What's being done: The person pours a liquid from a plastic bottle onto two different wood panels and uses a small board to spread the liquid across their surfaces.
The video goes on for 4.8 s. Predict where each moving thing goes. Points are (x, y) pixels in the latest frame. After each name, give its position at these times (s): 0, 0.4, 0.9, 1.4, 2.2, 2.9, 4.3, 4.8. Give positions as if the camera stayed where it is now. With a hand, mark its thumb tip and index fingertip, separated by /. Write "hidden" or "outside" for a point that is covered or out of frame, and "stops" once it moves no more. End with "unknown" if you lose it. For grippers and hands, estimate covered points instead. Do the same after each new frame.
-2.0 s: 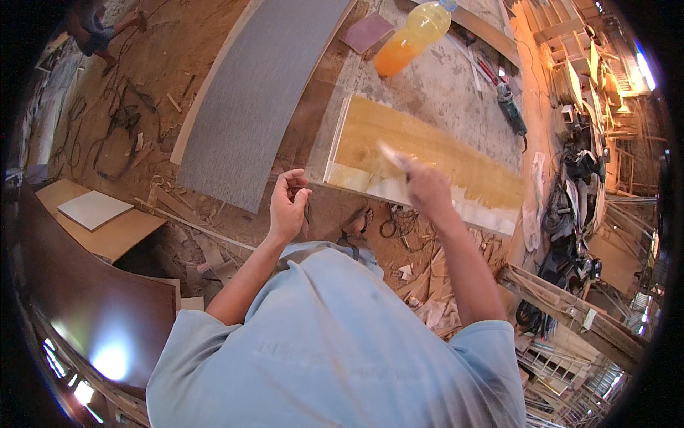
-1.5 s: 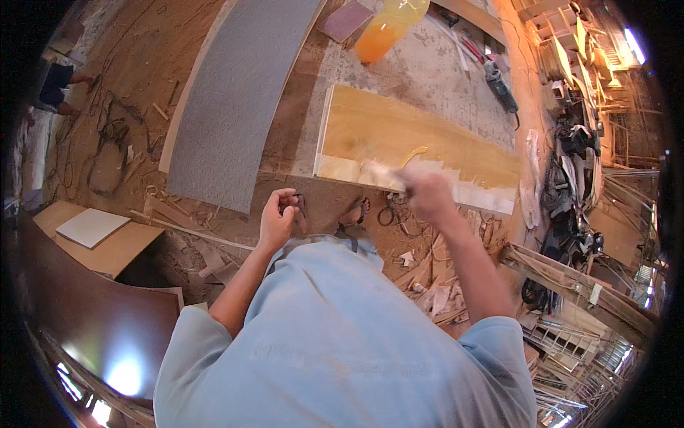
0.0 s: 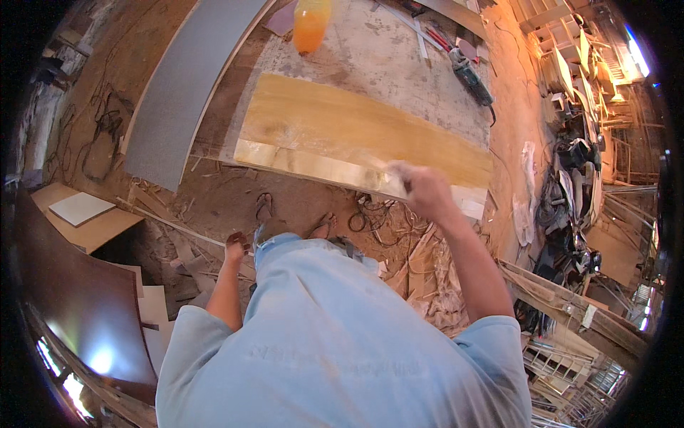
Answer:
small white spreader board: (393, 173) (405, 143) (414, 175) (437, 190) (461, 178) (470, 182) (492, 204) (474, 189)
left hand: (243, 235)/(242, 232) (254, 252)/(252, 247) (255, 232)/(255, 227) (256, 239)/(258, 237) (318, 257)/(315, 254) (326, 262)/(323, 258) (324, 276)/(321, 273) (330, 258)/(326, 255)
right hand: (404, 182)/(390, 167) (417, 164)/(406, 150) (436, 180)/(424, 165) (453, 204)/(442, 189) (476, 190)/(464, 178) (486, 199)/(475, 190) (507, 203)/(494, 200) (486, 193)/(473, 187)

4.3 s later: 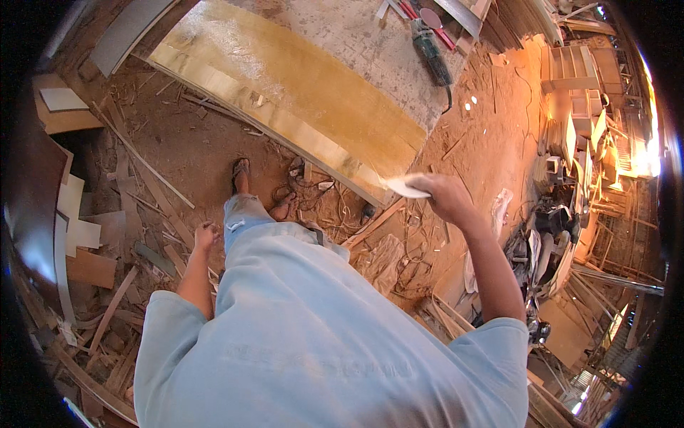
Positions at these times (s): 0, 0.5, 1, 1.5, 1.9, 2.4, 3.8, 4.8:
small white spreader board: (406, 186) (382, 156) (415, 155) (405, 117) (398, 128) (338, 201) (214, 2) (210, 4)
left hand: (213, 223)/(213, 221) (220, 202)/(219, 200) (219, 209)/(220, 209) (205, 201)/(206, 199) (207, 204)/(207, 202) (209, 190)/(211, 189) (136, 153)/(139, 151) (145, 152)/(147, 147)
right hand: (429, 191)/(411, 182) (399, 167)/(380, 153) (425, 181)/(410, 156) (418, 137)/(410, 116) (410, 151)/(401, 134) (362, 224)/(352, 207) (221, 8)/(220, 2) (210, 13)/(209, 3)

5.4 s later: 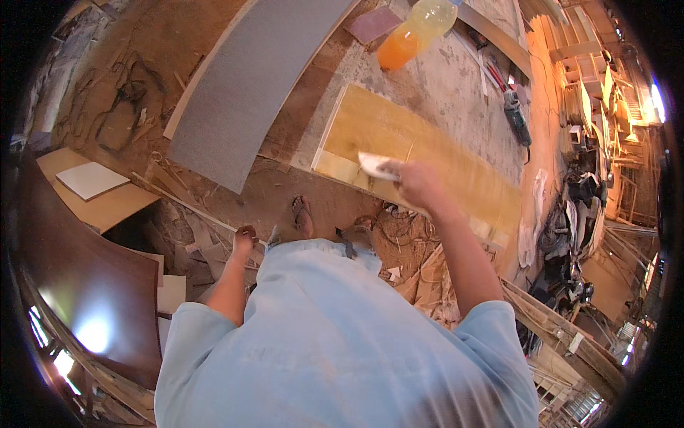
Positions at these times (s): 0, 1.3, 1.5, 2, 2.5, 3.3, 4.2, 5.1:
small white spreader board: (378, 166) (474, 181) (464, 153) (431, 215) (514, 189) (495, 219) (476, 217) (472, 214)
left hand: (251, 229)/(252, 226) (284, 210)/(284, 206) (286, 216)/(288, 211) (276, 241)/(278, 237) (299, 226)/(298, 221) (309, 224)/(307, 220) (303, 219)/(302, 214) (292, 223)/(294, 219)
right hand: (402, 184)/(385, 172) (473, 198)/(466, 178) (477, 171)/(469, 155) (449, 230)/(433, 216) (523, 202)/(518, 187) (503, 238)/(499, 222) (489, 234)/(482, 220) (483, 229)/(475, 214)

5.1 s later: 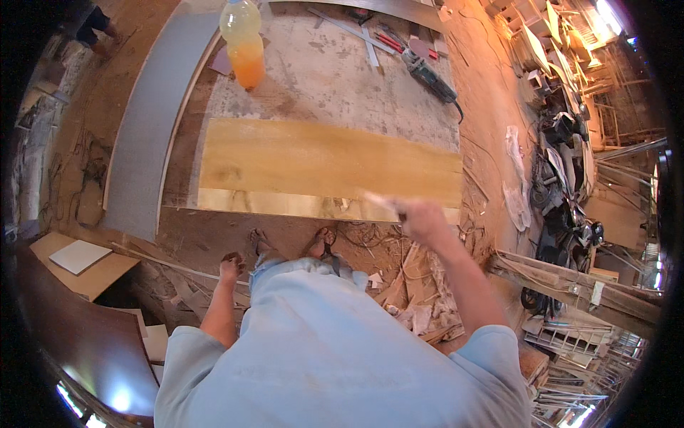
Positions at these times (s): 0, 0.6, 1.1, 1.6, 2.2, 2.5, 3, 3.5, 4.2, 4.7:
small white spreader board: (383, 202) (421, 182) (341, 131) (271, 167) (383, 179) (211, 170) (307, 203) (483, 210) outside outside
left hand: (235, 257)/(237, 253) (235, 278)/(238, 278) (213, 269)/(213, 265) (222, 287)/(220, 284) (235, 278)/(234, 274) (226, 285)/(226, 281) (255, 304)/(252, 301) (270, 290)/(268, 287) (233, 247)/(227, 242) (196, 201)/(189, 196)
right hand: (402, 215)/(387, 201) (431, 206)/(425, 190) (341, 131)/(346, 126) (285, 170)/(285, 168) (377, 190)/(382, 180) (226, 186)/(233, 174) (316, 191)/(311, 202) (496, 212)/(485, 208) outside (328, 31)/outside

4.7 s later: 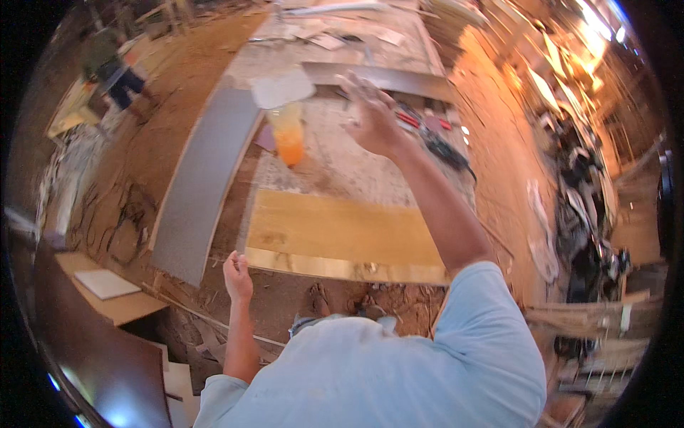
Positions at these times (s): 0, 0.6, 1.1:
yellow-coated wood panel: (347, 236) (386, 243) (391, 265)
left hand: (243, 257)/(236, 252) (246, 270)/(255, 275) (293, 315)/(313, 292)
right hand: (358, 122)/(350, 82) (489, 256)/(480, 261) (501, 275)/(479, 279)

